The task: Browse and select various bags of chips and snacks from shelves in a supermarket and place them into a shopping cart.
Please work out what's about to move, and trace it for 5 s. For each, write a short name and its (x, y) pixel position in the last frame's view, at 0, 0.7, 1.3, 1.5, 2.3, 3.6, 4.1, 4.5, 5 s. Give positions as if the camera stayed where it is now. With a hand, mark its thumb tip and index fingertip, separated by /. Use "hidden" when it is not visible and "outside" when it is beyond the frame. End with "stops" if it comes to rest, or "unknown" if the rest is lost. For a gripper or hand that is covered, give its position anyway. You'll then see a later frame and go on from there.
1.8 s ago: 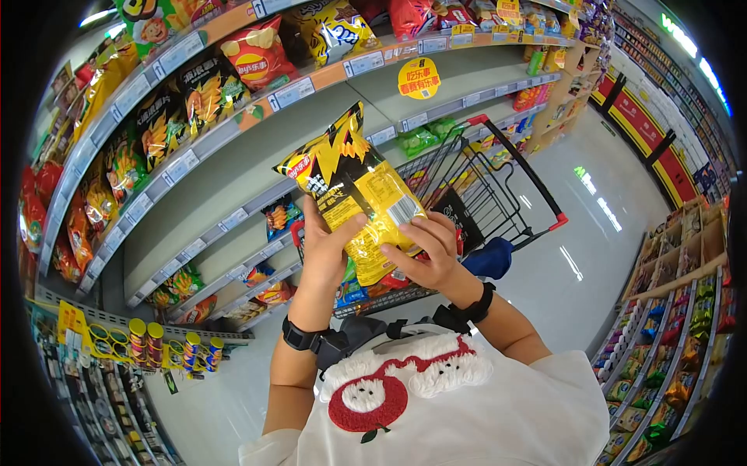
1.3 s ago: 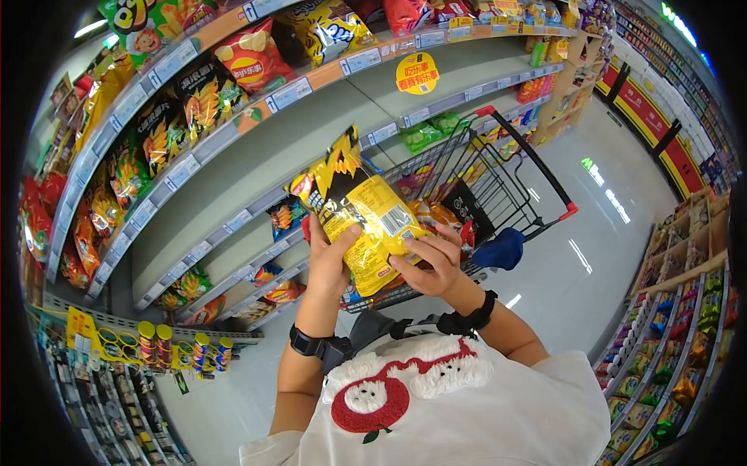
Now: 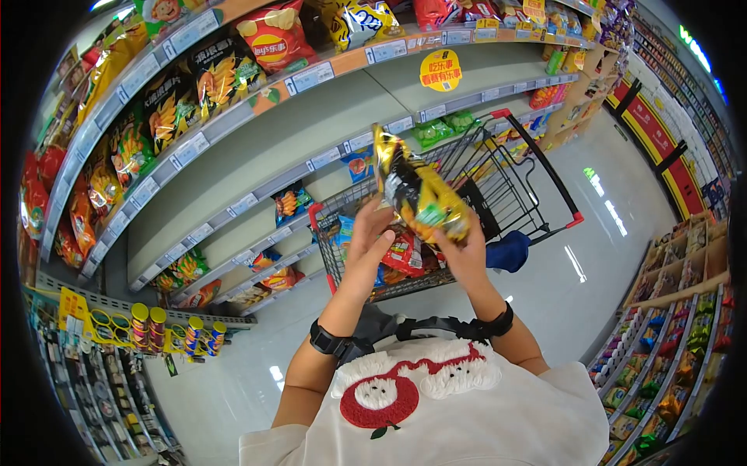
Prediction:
yellow and black Lay's chip bag: (420, 190) (384, 206) (356, 235) (351, 245) (230, 285) (236, 181) (228, 170) stops
left hand: (391, 232)/(375, 199) (392, 232)/(372, 210) (362, 254)/(341, 231) (352, 270)/(335, 240) (227, 318)/(219, 291) (228, 175)/(227, 167) (207, 204)/(197, 192) (285, 275)/(288, 267) (360, 256)/(359, 252)
right hand: (437, 234)/(450, 204) (433, 244)/(427, 226) (395, 261)/(389, 251) (380, 272)/(373, 254) (229, 294)/(233, 282) (228, 163)/(234, 150) (243, 191)/(247, 179) (306, 296)/(307, 288) (390, 264)/(398, 257)

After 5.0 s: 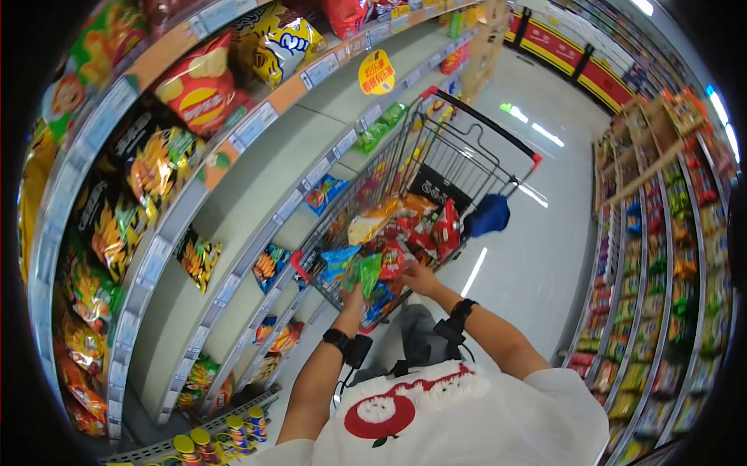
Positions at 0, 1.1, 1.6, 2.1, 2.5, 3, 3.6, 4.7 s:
green Lay's chip bag: (366, 273) (383, 319) outside outside outside outside outside outside
left hand: (361, 283)/(356, 280) (410, 354)/(378, 345) outside outside outside outside outside outside
right hand: (399, 278)/(400, 268) (407, 328)/(387, 315) outside outside outside outside outside outside

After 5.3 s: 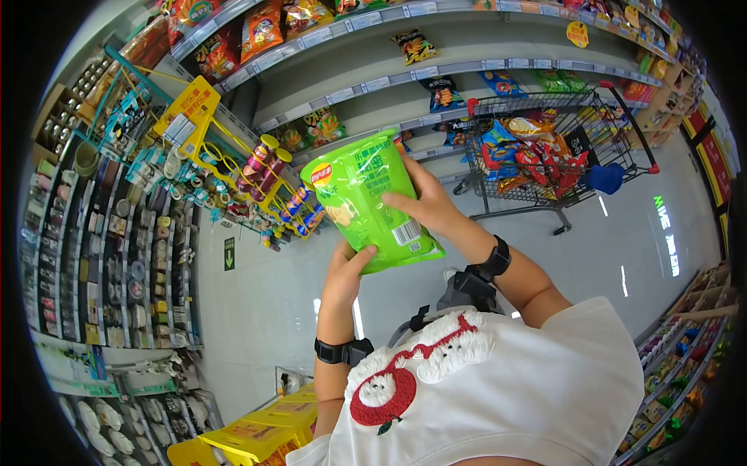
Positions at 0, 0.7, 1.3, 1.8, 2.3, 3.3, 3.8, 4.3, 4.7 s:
green Lay's chip bag: (371, 202) (368, 254) (366, 258) (356, 263) (352, 260) (362, 250) (347, 261) (328, 263) (280, 277)
left hand: (372, 247)/(371, 228) (372, 296)/(367, 271) (368, 300)/(366, 276) (360, 302)/(360, 279) (356, 299)/(356, 279) (356, 280)/(388, 267) (346, 296)/(337, 268) (318, 292)/(319, 271) (284, 317)/(303, 299)
right hand: (384, 198)/(384, 163) (387, 251)/(384, 220) unknown

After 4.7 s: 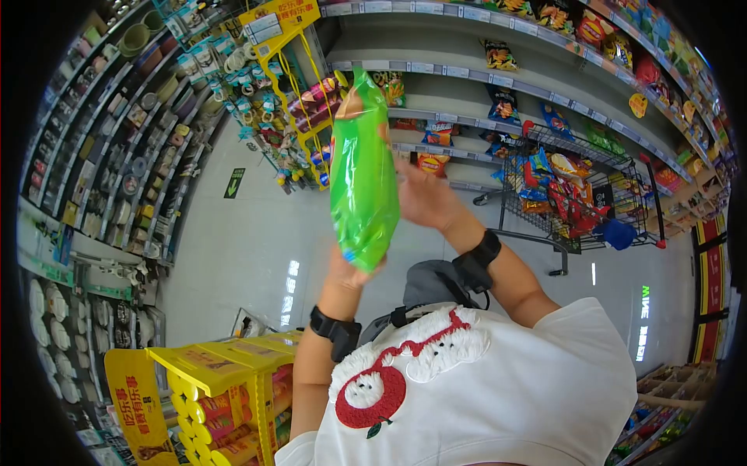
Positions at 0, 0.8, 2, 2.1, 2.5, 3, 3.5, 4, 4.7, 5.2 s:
green Lay's chip bag: (363, 172) (397, 185) (417, 177) (420, 172) (437, 152) (436, 143) (439, 145) (437, 147) (439, 152) (485, 156)
left hand: (347, 217)/(376, 204) (377, 241)/(384, 203) (395, 212)/(403, 193) (398, 207)/(405, 189) (418, 182)/(423, 168) (421, 171)/(419, 171) (428, 173)/(425, 171) (430, 174)/(426, 173) (428, 177)/(427, 177) (470, 172)/(471, 176)
right hand: (420, 182)/(381, 156) (410, 171)/(397, 158) (425, 161)/(412, 156) (427, 157)/(413, 151) (446, 135)/(433, 133) (447, 138)/(440, 127) (452, 137)/(444, 130) (450, 139)/(439, 133) (452, 142)/(441, 140) (499, 148)/(489, 147)

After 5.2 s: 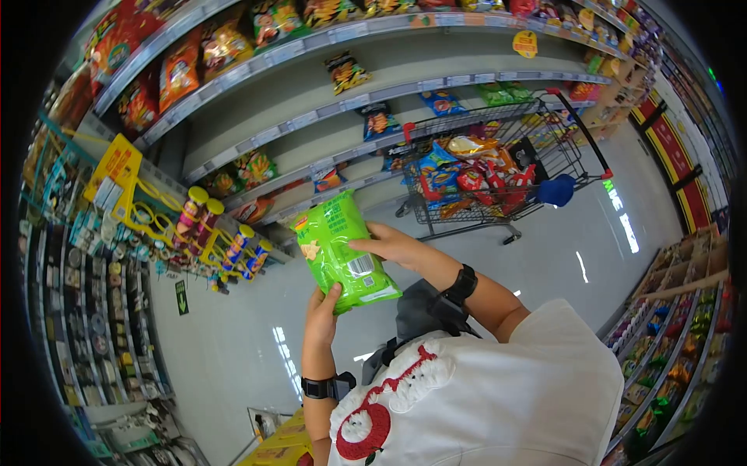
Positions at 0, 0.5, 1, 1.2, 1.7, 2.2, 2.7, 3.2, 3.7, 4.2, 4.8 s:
green Lay's chip bag: (343, 253) (475, 190) (517, 137) (518, 135) (522, 129) (514, 141) (500, 106) (476, 56) (484, 55) (488, 51) (497, 46)
left hand: (334, 284)/(342, 277) (465, 209)/(488, 213) (507, 141)/(517, 149) (527, 143)/(515, 137) (534, 146)/(523, 135) (523, 156)/(512, 151) (505, 128)/(497, 118) (474, 59)/(468, 51) (489, 58)/(484, 50) (487, 61)/(485, 59) (501, 56)/(497, 54)
right hand: (351, 243)/(346, 236) (490, 196)/(468, 195) (541, 128)/(526, 128) (538, 127)/(525, 125) (552, 144)/(539, 125) (539, 150)/(528, 139) (527, 114)/(515, 103) (494, 51)/(493, 50) (509, 59)/(508, 55) (512, 61)/(512, 60) (516, 60)/(516, 58)

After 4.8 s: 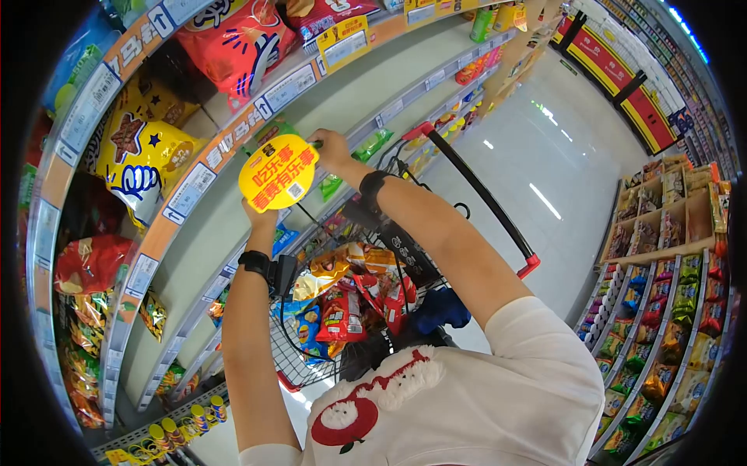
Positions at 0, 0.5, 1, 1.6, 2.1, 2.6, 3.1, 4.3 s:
green Lay's chip bag: (274, 133) (308, 139) (334, 136) (360, 90) stops
blue Lay's chip bag: (307, 329) (307, 329) (307, 329) (307, 329) (307, 329) (307, 329) (307, 329) (311, 365)
left hand: (272, 179)/(267, 173) (291, 181)/(278, 168) (308, 163)/(300, 149) (362, 110)/(363, 95) (370, 113)/(363, 97) (406, 150)/(396, 127) (316, 311)/(305, 309) (319, 386)/(310, 367)
right hand: (310, 150)/(310, 141) (331, 149)/(335, 139) (359, 123)/(358, 119) (403, 95)/(398, 88) (406, 101)/(398, 86) (422, 128)/(414, 112) (359, 321)/(361, 316) (339, 382)/(337, 375)

